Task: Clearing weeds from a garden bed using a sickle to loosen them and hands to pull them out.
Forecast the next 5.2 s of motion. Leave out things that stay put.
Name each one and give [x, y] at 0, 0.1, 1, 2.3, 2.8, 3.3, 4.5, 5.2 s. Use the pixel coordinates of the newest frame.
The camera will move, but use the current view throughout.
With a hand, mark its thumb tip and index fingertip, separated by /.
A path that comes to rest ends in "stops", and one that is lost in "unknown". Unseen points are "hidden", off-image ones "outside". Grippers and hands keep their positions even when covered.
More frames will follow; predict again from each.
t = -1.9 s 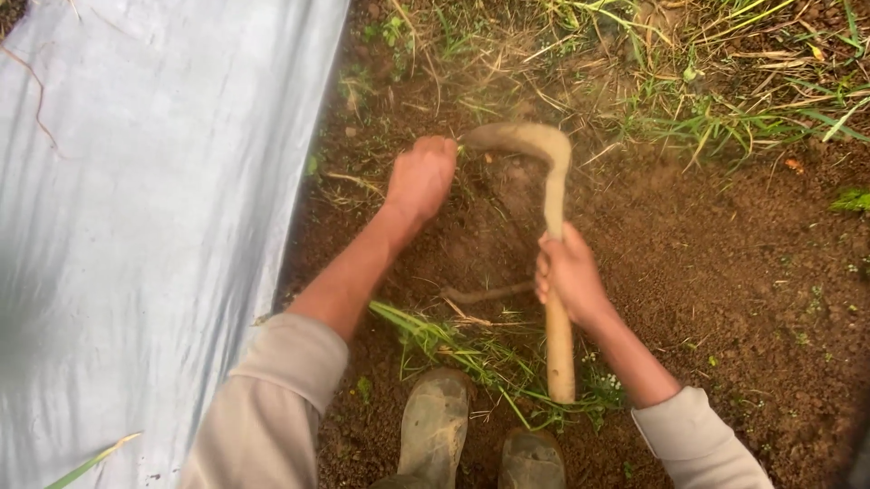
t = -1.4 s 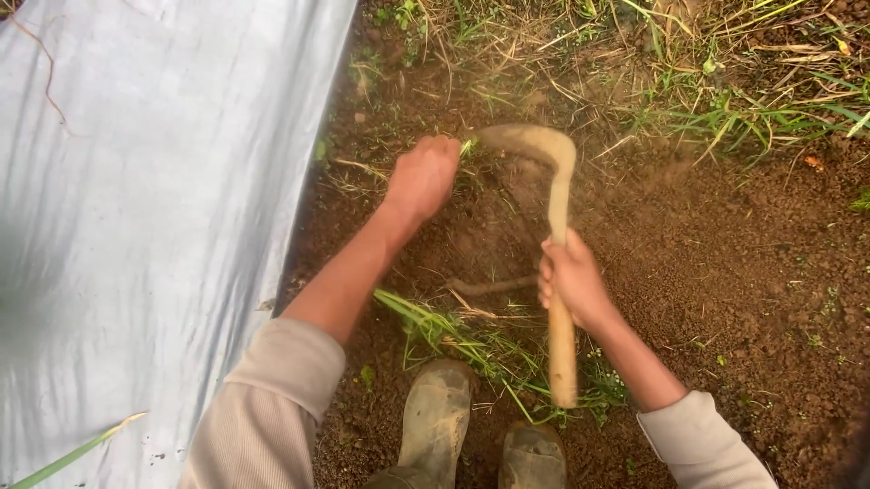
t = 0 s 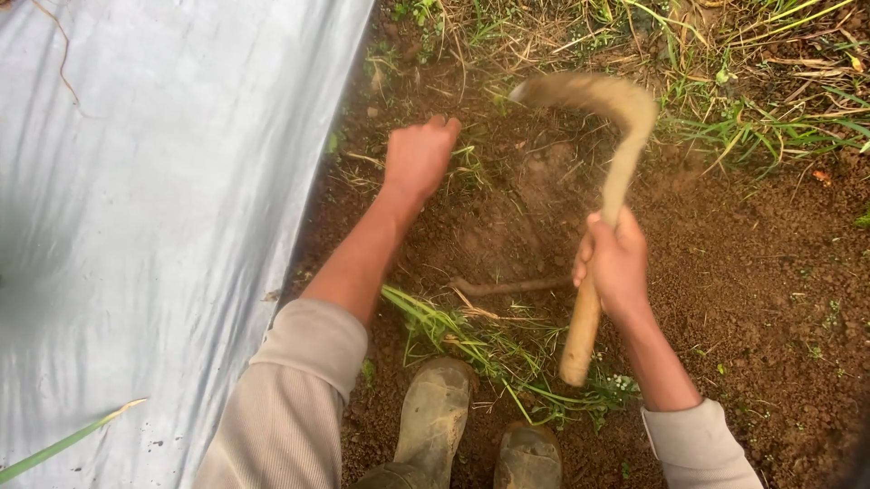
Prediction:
sickle with wooden handle: [616, 186] [630, 174] [590, 168] [598, 234] [653, 186] [630, 196] [572, 235] [627, 208]
left hand: [440, 137]/[450, 137] [442, 136]/[453, 137] [455, 157]/[462, 166] [477, 251]/[480, 217] [471, 187]/[460, 184] [462, 195]/[456, 194] [467, 197]/[467, 203] [451, 212]/[447, 222]
right hand: [596, 219]/[585, 219] [601, 201]/[591, 199] [567, 201]/[558, 200] [593, 270]/[578, 280] [628, 217]/[612, 223] [606, 225]/[590, 230] [566, 262]/[552, 270] [601, 238]/[585, 244]

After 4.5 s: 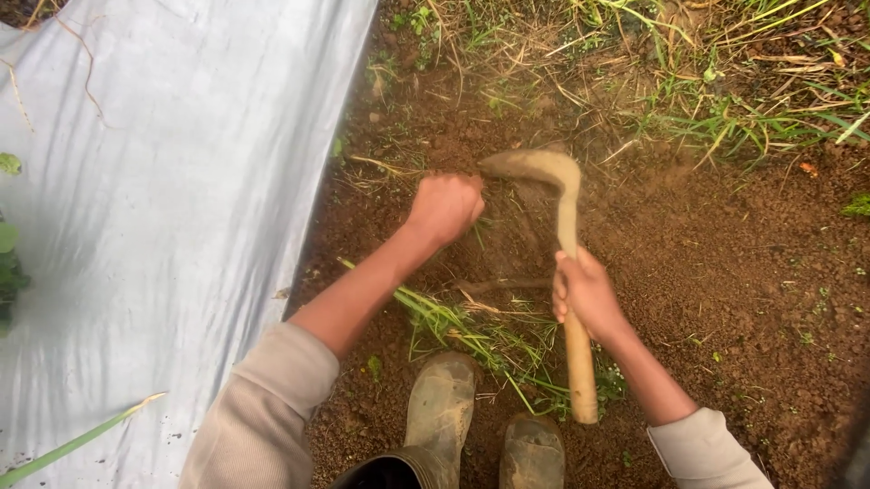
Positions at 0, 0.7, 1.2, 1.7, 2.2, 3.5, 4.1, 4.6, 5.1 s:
sickle with wooden handle: [567, 231] [619, 204] [573, 238] [641, 195] [603, 227] [572, 258] [580, 231] [574, 240] [596, 250]
small tuft of grass: [480, 228] [480, 228] [480, 228] [480, 228] [480, 228] [480, 228] [502, 249] [486, 254] [486, 254]
left hand: [466, 197]/[467, 203] [452, 211]/[448, 221] [452, 210]/[479, 179] [468, 234]/[469, 218] [484, 186]/[492, 164] [472, 202]/[469, 200] [483, 246]/[476, 242] [478, 236]/[477, 226] [476, 236]/[489, 200]
right hand: [562, 256]/[548, 265] [595, 233]/[579, 239] [580, 268]/[567, 269] [627, 228]/[607, 234] [599, 252]/[586, 261] [575, 286]/[566, 283] [579, 259]/[569, 255] [571, 266]/[562, 263] [598, 278]/[588, 272]

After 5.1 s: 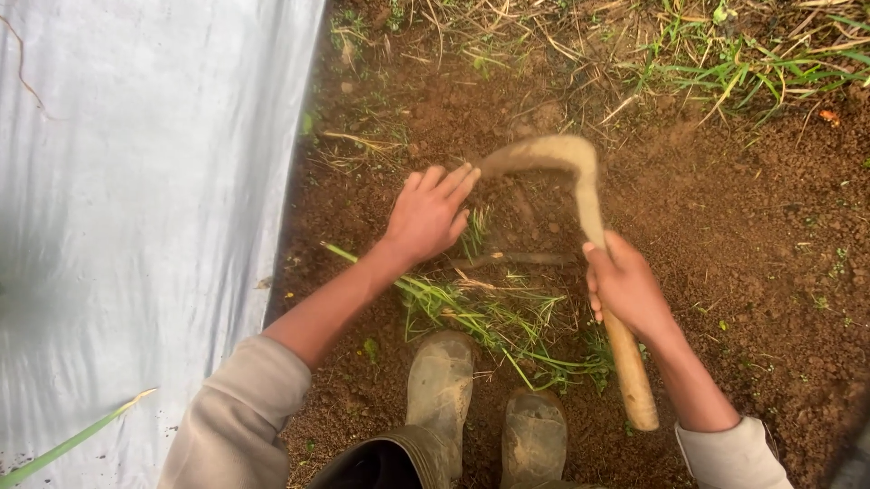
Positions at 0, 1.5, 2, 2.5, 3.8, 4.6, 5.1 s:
sickle with wooden handle: [591, 221] [602, 226] [594, 253] [659, 193] [583, 162] [599, 193] [598, 194]
small tuft of grass: [473, 235] [473, 235] [473, 235] [473, 237] [452, 270] stops
left hand: [464, 212]/[476, 173] [461, 166]/[459, 164] [472, 142]/[471, 152] [459, 212]/[480, 200] [414, 226]/[418, 211] [415, 160]/[414, 162] [385, 196]/[381, 197]
right hand: [594, 251]/[584, 245] [596, 258]/[583, 254] [589, 281]/[584, 296] [647, 225]/[628, 224] [583, 191]/[583, 219] [592, 224]/[575, 224] [588, 225]/[574, 223]

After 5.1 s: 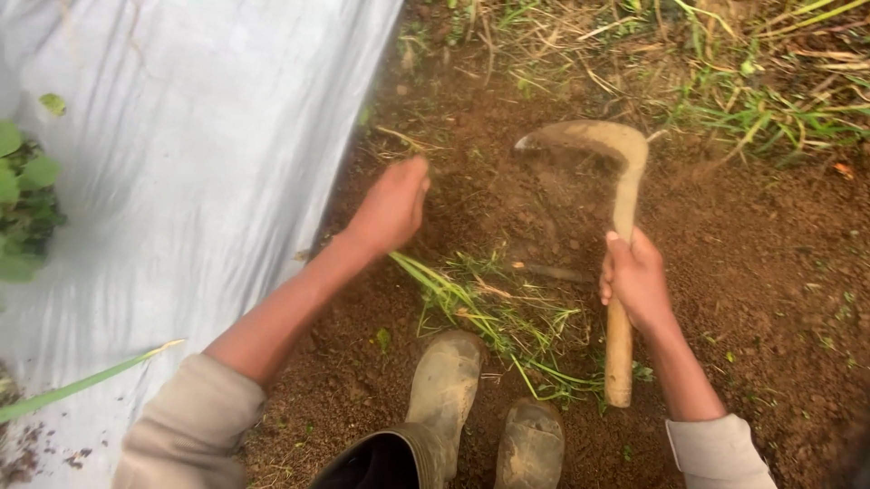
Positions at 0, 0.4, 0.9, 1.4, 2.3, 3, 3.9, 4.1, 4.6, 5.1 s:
sickle with wooden handle: [625, 211] [621, 219] [617, 215] [546, 147] [544, 238] [591, 202] [621, 251] [645, 240] [570, 279] [677, 225]
thin dry stalk: [401, 137] [449, 177] [510, 229] hidden hidden hidden hidden hidden hidden hidden
left hand: [426, 189]/[422, 190] [391, 151]/[388, 143] [480, 247]/[488, 245] [422, 208]/[420, 197] [446, 226]/[448, 195] [458, 262]/[457, 233] [485, 161]/[480, 166] [472, 160]/[473, 168] [480, 219]/[484, 195] [511, 286]/[513, 262]
right hand: [613, 238]/[599, 236] [613, 249]/[600, 252] [614, 241]/[602, 250] [537, 169]/[527, 177] [555, 265]/[551, 273] [592, 228]/[583, 235] [624, 279]/[614, 292] [643, 268]/[629, 276] [581, 312]/[584, 310] [661, 252]/[649, 256]

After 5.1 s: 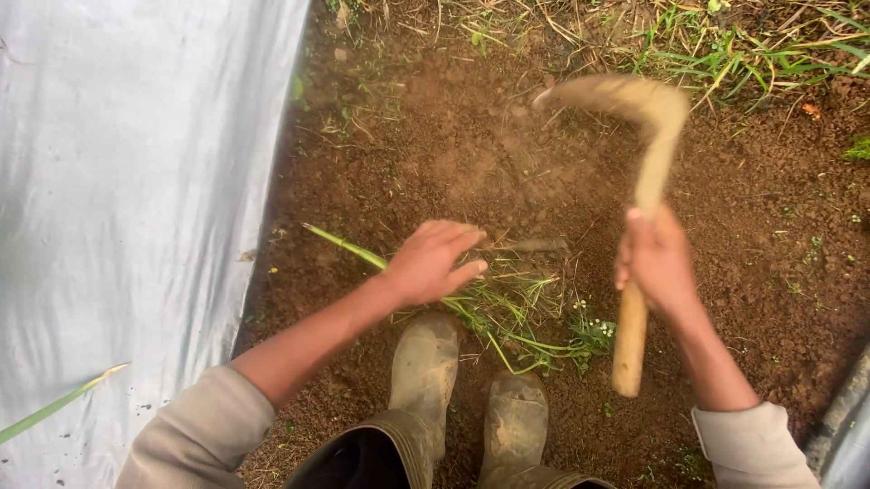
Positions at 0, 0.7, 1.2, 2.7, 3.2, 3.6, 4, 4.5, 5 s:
sickle with wooden handle: [650, 186] [665, 209] [641, 255] [615, 252] [628, 265] [614, 258] [603, 260] [622, 269] [621, 263]
bunch of green weeds with white flowers: [495, 299] [501, 300] [486, 304] [444, 254] [462, 256] [423, 262] stops
left hand: [483, 266]/[483, 239] [496, 289]/[499, 238] [504, 367]/[583, 325] [501, 275]/[485, 241] [511, 275]/[534, 251] [451, 238]/[451, 227] [458, 280]/[492, 262] [382, 314]/[482, 291] [416, 266]/[479, 269]
right hand: [635, 216]/[622, 222] [651, 234]/[640, 243] [634, 287]/[633, 298] [607, 278]/[597, 283] [620, 288]/[609, 294] [605, 286]/[598, 292] [592, 287]/[585, 280] [615, 295]/[606, 299] [613, 287]/[603, 294]

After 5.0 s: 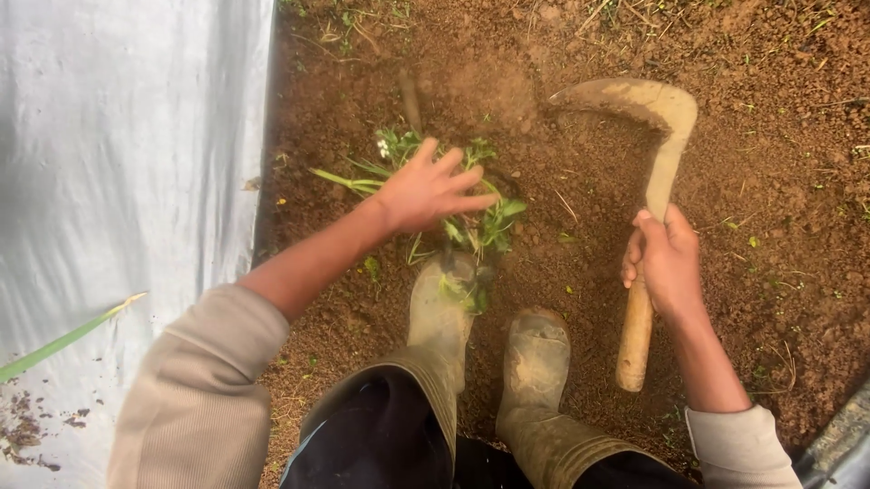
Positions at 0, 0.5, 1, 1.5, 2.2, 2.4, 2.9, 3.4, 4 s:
sickle with wooden handle: [661, 185] [696, 177] [694, 180] [701, 185] [735, 139] [745, 96] [666, 71] [650, 145] [621, 171]
bunch of green weeds with white flowers: [442, 201] [484, 146] [497, 185] [488, 160] outside outside [516, 117] [533, 111] [525, 118]
left hand: [430, 197]/[497, 197] [497, 185]/[531, 116] [478, 268]/[552, 175] [464, 150]/[545, 137] [505, 8]/outside [480, 13]/outside [480, 136]/[560, 86] [505, 165]/[558, 58] [506, 171]/[565, 62]
right hand: [649, 212]/[637, 221] [674, 207]/[667, 215] [672, 210]/[665, 217] [678, 212]/[669, 221] [705, 172]/[697, 184] [711, 134]/[703, 147] [649, 111]/[635, 111] [641, 177]/[623, 178] [610, 199]/[595, 200]

